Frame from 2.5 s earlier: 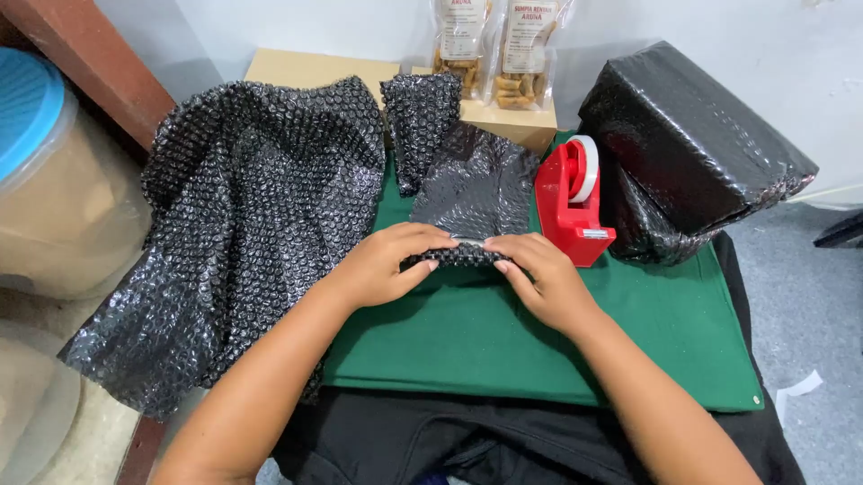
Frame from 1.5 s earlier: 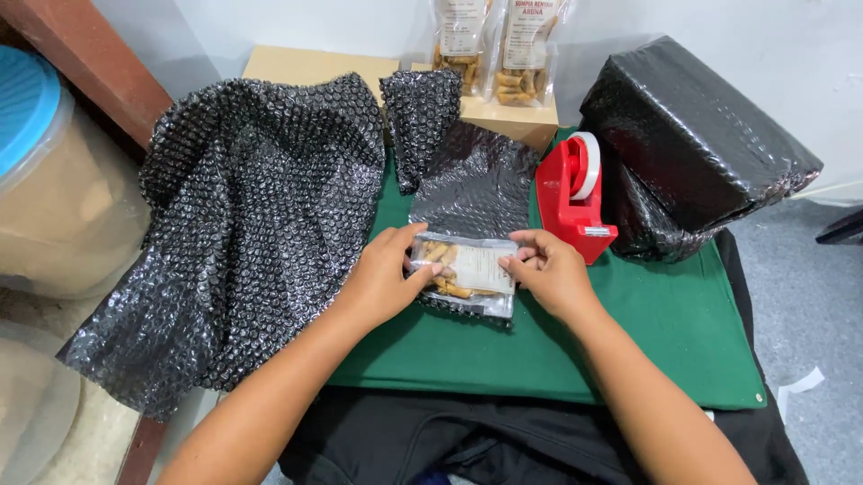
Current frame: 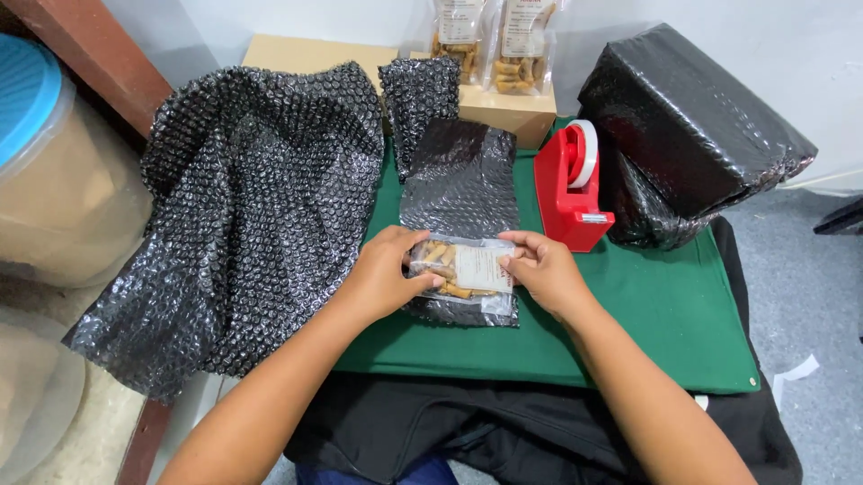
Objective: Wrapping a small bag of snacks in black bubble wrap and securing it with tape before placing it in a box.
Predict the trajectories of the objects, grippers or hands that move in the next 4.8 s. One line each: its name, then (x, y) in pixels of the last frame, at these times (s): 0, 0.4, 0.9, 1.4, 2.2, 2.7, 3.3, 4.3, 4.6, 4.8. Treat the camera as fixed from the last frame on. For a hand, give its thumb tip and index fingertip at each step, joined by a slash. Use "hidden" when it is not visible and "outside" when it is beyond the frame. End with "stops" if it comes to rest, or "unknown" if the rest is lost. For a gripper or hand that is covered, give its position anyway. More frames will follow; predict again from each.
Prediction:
small clear snack bag: (462, 268) (462, 269) (464, 267) (462, 269) (461, 267) (463, 268) (479, 222) (493, 206) (488, 227) (488, 230)
small black bubble wrap sheet: (461, 218) (461, 218) (461, 218) (461, 218) (459, 221) (457, 221) (455, 246) stops
left hand: (437, 280)/(427, 232) (437, 280)/(425, 238) (435, 284)/(442, 251) (445, 303)/(452, 273) (434, 289)/(425, 285) (438, 291)/(447, 266) (440, 223)/(453, 214) (477, 225)/(467, 202) (479, 186)/(476, 178) (482, 199)/(481, 186)
right hand: (505, 263)/(504, 237) (505, 261)/(505, 232) (480, 323)/(472, 294) (484, 303)/(485, 295) (486, 316)/(490, 289) (487, 304)/(478, 286) (509, 240)/(521, 196) (531, 191)/(530, 178) (516, 189)/(521, 201) (511, 195)/(515, 206)

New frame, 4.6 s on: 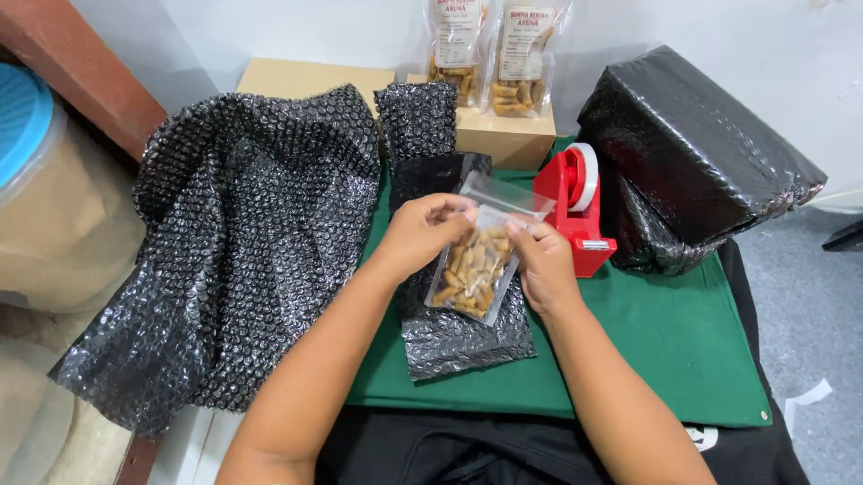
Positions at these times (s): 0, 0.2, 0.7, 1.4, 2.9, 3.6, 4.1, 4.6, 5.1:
small clear snack bag: (481, 256) (482, 259) (475, 266) (463, 271) (456, 277) (463, 262) (457, 279) (469, 231) (451, 278)
left hand: (472, 215)/(469, 205) (475, 227)/(475, 213) (470, 223)/(478, 212) (455, 217)/(460, 202) (457, 234)/(459, 245) (466, 224)/(471, 232) (473, 236)/(492, 235) (448, 213)/(455, 221) (422, 260)/(397, 240)
right hand: (510, 218)/(516, 230) (505, 224)/(509, 235) (504, 226)/(500, 222) (504, 250)/(489, 233) (487, 254)/(483, 247) (503, 243)/(507, 201) (485, 270)/(491, 254) (509, 236)/(511, 242) (486, 270)/(482, 278)

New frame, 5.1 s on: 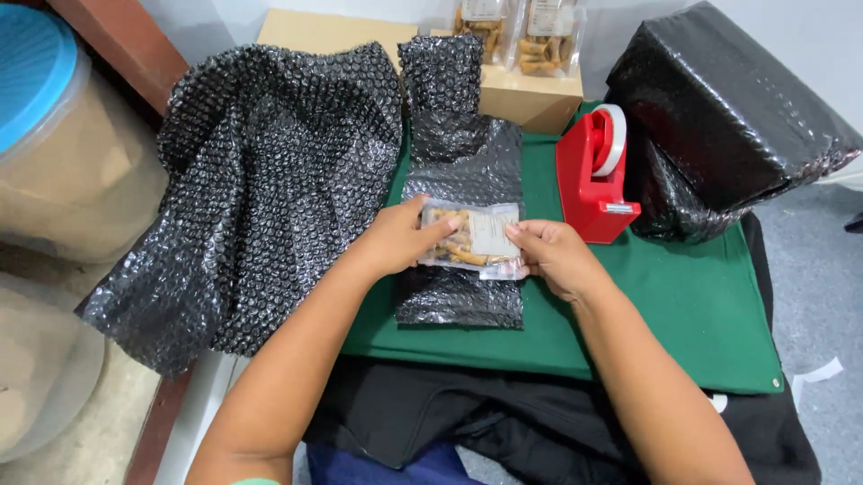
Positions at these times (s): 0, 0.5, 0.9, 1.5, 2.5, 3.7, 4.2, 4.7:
small clear snack bag: (472, 238) (465, 256) (466, 256) (470, 252) (469, 257) (470, 251) (471, 247) (475, 242)
small black bubble wrap sheet: (462, 202) (462, 202) (461, 218) (469, 213) (472, 215) (472, 218) (475, 211) (483, 208)
left hand: (445, 218)/(419, 199) (444, 266)/(424, 220) (445, 310)/(449, 280) (456, 287)/(448, 281) (454, 280)/(450, 277) (460, 265)/(456, 270) (453, 297)/(452, 269) (449, 271)/(453, 252)
right hand: (508, 231)/(503, 240) (498, 245)/(497, 251) (499, 248)/(510, 226) (506, 252)/(520, 226) (524, 246)/(516, 251) (494, 276)/(491, 266) (490, 273)/(492, 262) (509, 288)/(489, 262)

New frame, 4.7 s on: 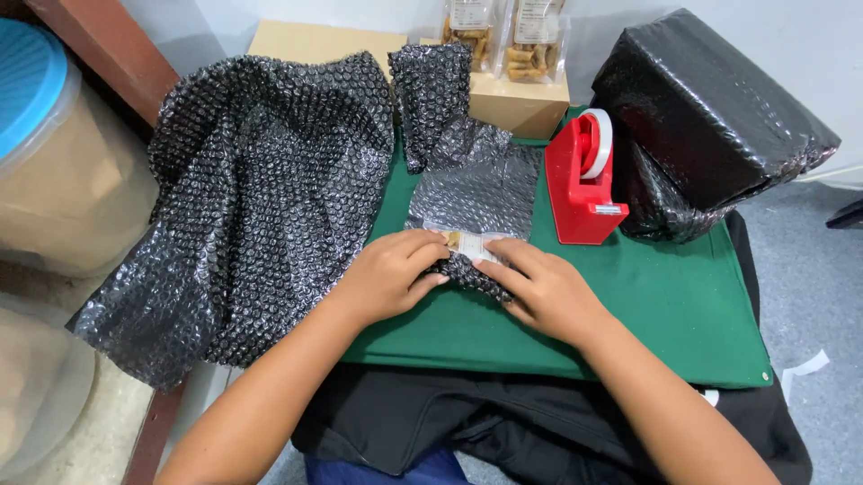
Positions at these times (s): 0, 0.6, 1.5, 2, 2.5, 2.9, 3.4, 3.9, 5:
small black bubble wrap sheet: (475, 210) (483, 197) (475, 221) (486, 233) (487, 241) (484, 240) (472, 243) (465, 241) (482, 201)
left hand: (443, 274)/(446, 255) (461, 187)/(460, 190) (466, 148)/(453, 176) (469, 189)/(448, 173) (489, 237)/(494, 219) (481, 240)/(491, 226) (483, 241)/(476, 215) (475, 260)/(469, 189) (484, 235)/(472, 198)
right hand: (503, 290)/(482, 264) (508, 211)/(507, 200) (498, 211)/(505, 205) (507, 232)/(511, 242) (521, 219)/(535, 229) (511, 221)/(528, 213) (491, 227)/(499, 223) (486, 232)/(485, 230) (507, 175)/(500, 161)

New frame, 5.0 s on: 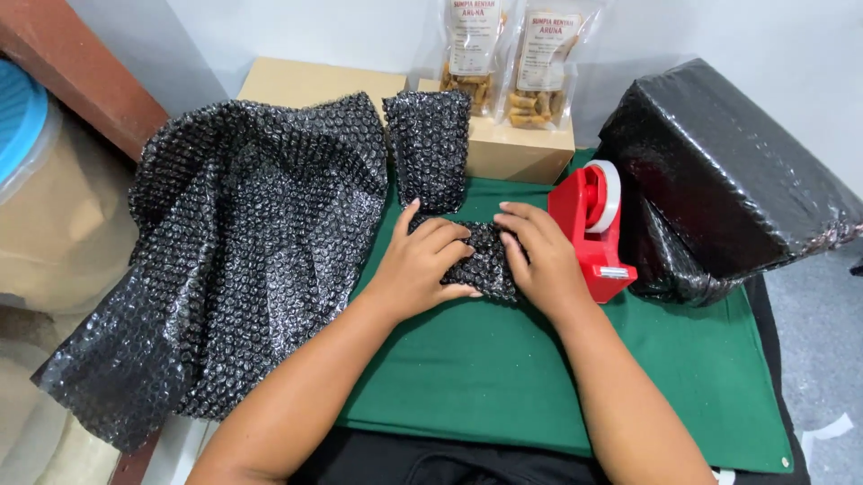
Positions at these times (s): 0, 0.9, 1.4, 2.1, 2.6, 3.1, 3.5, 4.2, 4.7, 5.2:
small black bubble wrap sheet: (476, 259) (474, 278) (469, 280) (468, 300) (464, 308) (464, 309) (464, 308) (466, 308) (468, 307) (464, 321)
strip of clear tape: hidden hidden hidden hidden hidden hidden hidden (619, 273) (618, 295) (582, 320)
left hand: (477, 293)/(465, 254) (461, 308)/(466, 257) (459, 300)/(461, 263) (469, 325)/(470, 288) (463, 342)/(467, 292) (458, 339)/(463, 302) (458, 340)/(457, 306) (454, 341)/(456, 291) (455, 340)/(458, 287) (459, 348)/(450, 282)
right hand: (504, 233)/(496, 219) (498, 264)/(500, 261) (485, 279)/(492, 263) (495, 307)/(495, 294) (499, 314)/(493, 302) (604, 266)/(610, 263) (617, 254)/(616, 267) (627, 272)/(622, 266) (617, 308)/(613, 308) (583, 331)/(583, 325)

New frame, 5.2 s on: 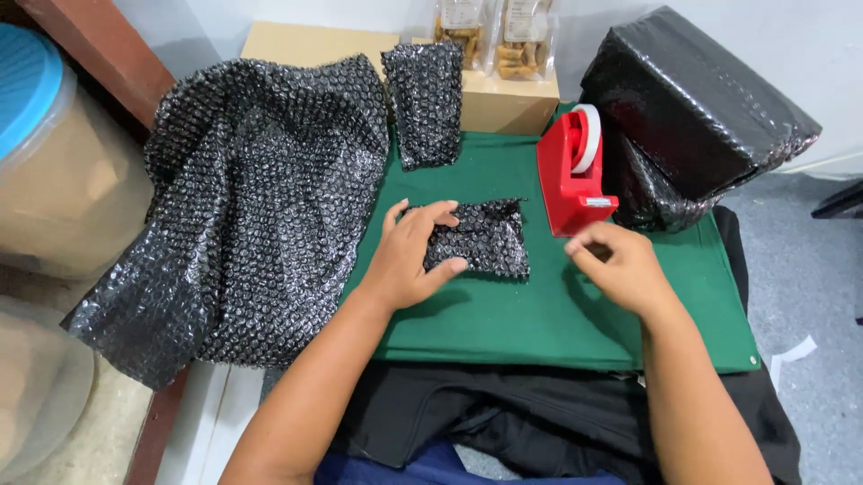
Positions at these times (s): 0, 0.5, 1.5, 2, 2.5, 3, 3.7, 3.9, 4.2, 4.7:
strip of clear tape: (573, 242) (460, 228) (450, 229) (453, 235) (454, 236) (463, 235) hidden hidden hidden hidden
left hand: (468, 262)/(455, 209) (419, 222)/(418, 170) (436, 223)/(420, 167) (440, 229)/(430, 172) (440, 233)/(433, 174) (439, 233)/(440, 182) (476, 280)/(475, 231) (477, 274)/(475, 235) (478, 273)/(478, 227) (479, 272)/(482, 230)
right hand: (574, 252)/(574, 248) (474, 231)/(475, 236) (461, 230)/(469, 238) (458, 233)/(472, 242) (459, 227)/(473, 239) (507, 214)/(526, 210) (512, 220)/(512, 221) (501, 227)/(503, 229) (502, 236)/(502, 237) (506, 240)/(501, 236)

